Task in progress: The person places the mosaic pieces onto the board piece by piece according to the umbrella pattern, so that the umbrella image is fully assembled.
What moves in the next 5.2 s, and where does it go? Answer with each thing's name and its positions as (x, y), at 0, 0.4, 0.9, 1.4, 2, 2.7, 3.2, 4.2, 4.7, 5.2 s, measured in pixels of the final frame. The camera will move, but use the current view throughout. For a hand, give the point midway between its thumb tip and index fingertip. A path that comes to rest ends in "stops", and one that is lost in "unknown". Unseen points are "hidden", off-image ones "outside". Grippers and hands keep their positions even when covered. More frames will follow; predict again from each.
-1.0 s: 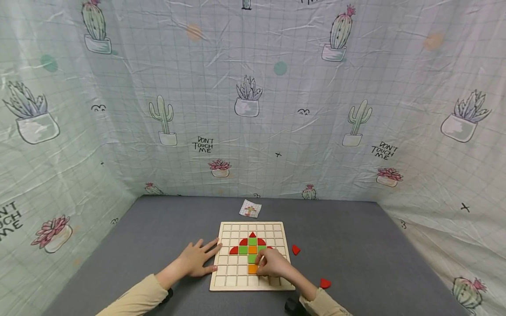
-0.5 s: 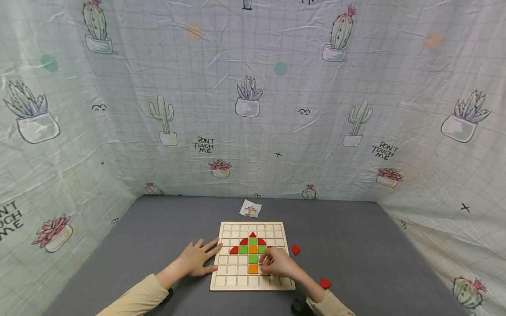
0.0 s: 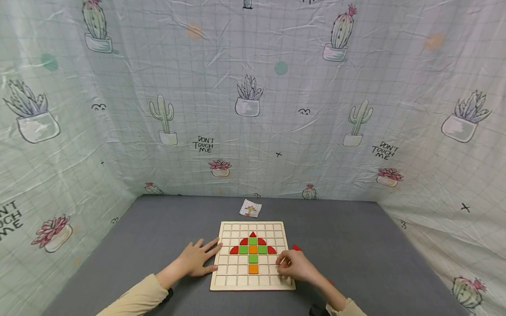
red quarter-circle mosaic piece: (325, 283) (325, 283) (325, 283) (325, 283) (320, 279) (316, 277) (295, 269) (258, 273) (255, 277) (255, 279)
right hand: (277, 270) (299, 276) (322, 285) (327, 289) (317, 284) (315, 281) (295, 273) (257, 278) stops

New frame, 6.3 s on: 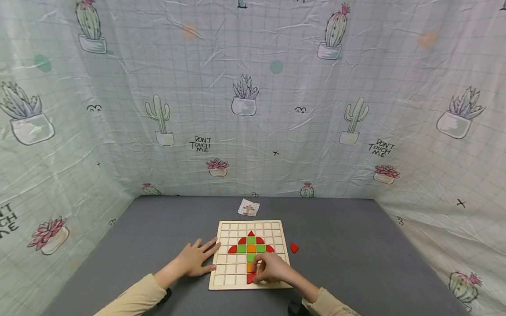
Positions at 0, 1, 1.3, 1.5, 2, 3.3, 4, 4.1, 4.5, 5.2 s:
red quarter-circle mosaic piece: (294, 248) (294, 248) (294, 248) (294, 248) (294, 248) (294, 247) (276, 254) (273, 255) (262, 260) (246, 271)
right hand: (252, 279) (280, 263) (290, 258) (296, 254) (297, 249) (291, 249) (273, 257) (271, 258) (260, 264) (244, 275)

